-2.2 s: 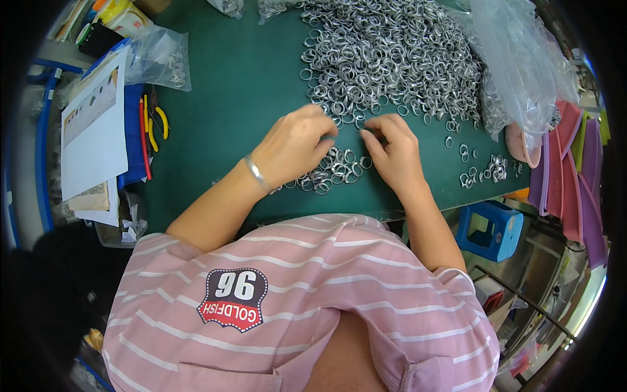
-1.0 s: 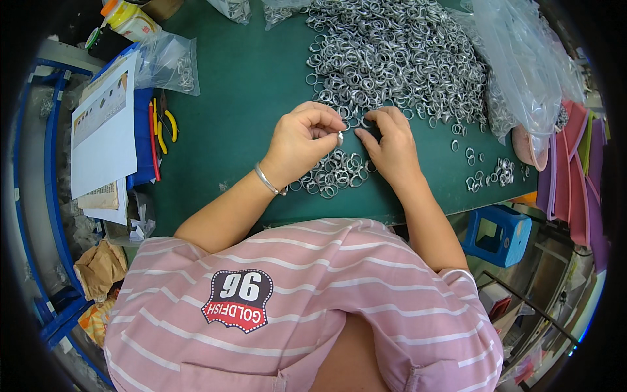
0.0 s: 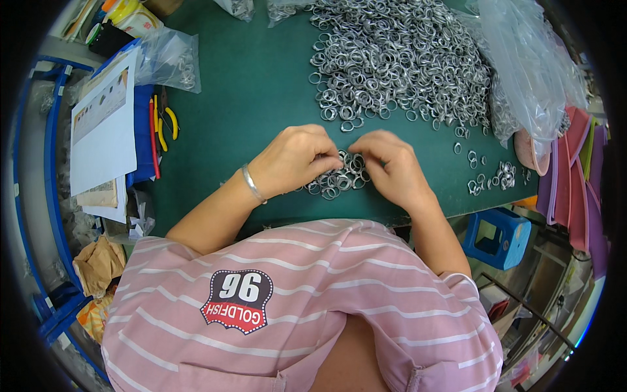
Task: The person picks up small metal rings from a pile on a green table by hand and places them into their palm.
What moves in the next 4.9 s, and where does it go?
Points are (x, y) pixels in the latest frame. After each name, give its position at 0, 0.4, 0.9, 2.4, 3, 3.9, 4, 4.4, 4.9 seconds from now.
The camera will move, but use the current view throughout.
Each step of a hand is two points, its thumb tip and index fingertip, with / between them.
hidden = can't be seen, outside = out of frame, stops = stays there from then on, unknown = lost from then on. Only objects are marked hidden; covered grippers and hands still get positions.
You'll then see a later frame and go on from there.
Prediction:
silver metal ring: (347, 125) (345, 131) (343, 138) hidden hidden hidden hidden hidden hidden
silver metal ring: (358, 122) (369, 134) (371, 147) hidden hidden hidden hidden hidden hidden
silver metal ring: hidden hidden hidden hidden hidden (328, 120) (327, 123) (336, 129) (330, 158)
silver metal ring: hidden hidden hidden hidden hidden (352, 116) (352, 118) (361, 132) hidden
left hand: (337, 162)/(339, 150) (341, 141)/(340, 134) (342, 134)/(342, 124) (319, 171)/(324, 164) (327, 118)/(328, 110) (316, 148)/(323, 140) (322, 136)/(329, 123) (333, 132)/(331, 125) (327, 157)/(327, 150)
right hand: (366, 153)/(358, 145) (368, 141)/(374, 135) (373, 145)/(381, 126) (349, 159)/(343, 153) (363, 125)/(358, 118) (354, 123)/(355, 109) (355, 124)/(357, 111) (362, 131)/(362, 124) (358, 147)/(350, 137)

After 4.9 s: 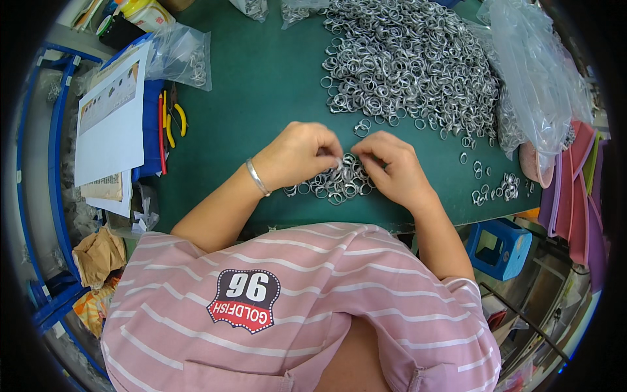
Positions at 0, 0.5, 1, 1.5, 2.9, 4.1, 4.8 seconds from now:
silver metal ring: (360, 130) (359, 148) (341, 145) hidden hidden hidden hidden
left hand: (335, 161)/(335, 155) (352, 156)/(350, 144) (341, 146)/(344, 130) (333, 166)/(336, 159) (362, 105)/(359, 100) (362, 148)/(367, 113) (335, 122)/(333, 110)
right hand: (366, 153)/(359, 143) (362, 146)/(358, 142) (366, 141)/(371, 137) (390, 127)/(399, 124) (389, 127)/(385, 125) (371, 144)/(374, 133) (354, 118)/(354, 108)

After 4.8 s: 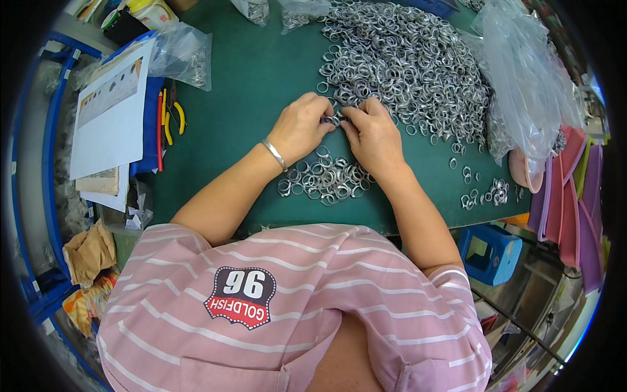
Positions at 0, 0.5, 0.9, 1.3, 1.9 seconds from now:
silver metal ring: (329, 121) (328, 127) (346, 132) hidden hidden
silver metal ring: (340, 116) (361, 130) (360, 139) (369, 157) hidden
silver metal ring: hidden hidden (331, 116) (331, 116) (327, 141)
left hand: (329, 127)/(327, 115) (328, 125)/(331, 119) (334, 128)/(338, 126) (326, 130)/(326, 122) (327, 148)/(328, 135)
right hand: (347, 123)/(348, 114) (357, 133)/(365, 124) (364, 140)/(365, 130) (369, 154)/(363, 148) (348, 132)/(351, 128)

